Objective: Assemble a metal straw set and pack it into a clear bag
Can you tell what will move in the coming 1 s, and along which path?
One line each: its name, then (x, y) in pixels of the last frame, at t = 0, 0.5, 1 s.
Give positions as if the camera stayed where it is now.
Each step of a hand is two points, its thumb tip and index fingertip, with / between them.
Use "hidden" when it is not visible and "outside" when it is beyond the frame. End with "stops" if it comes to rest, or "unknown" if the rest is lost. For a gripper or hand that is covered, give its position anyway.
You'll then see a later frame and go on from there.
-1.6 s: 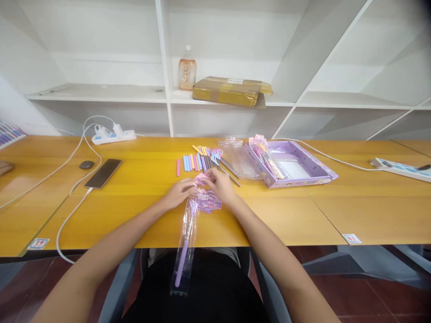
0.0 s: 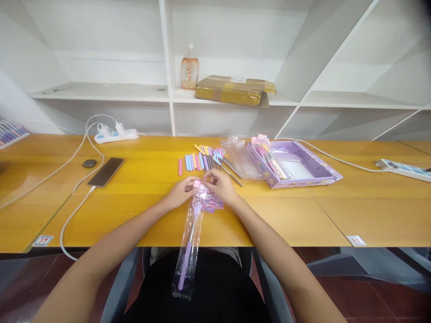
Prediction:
left hand: (200, 189)/(201, 181) (202, 199)/(202, 184) (201, 200)/(200, 187)
right hand: (200, 182)/(203, 180) (201, 198)/(203, 195) (201, 199)/(203, 194)

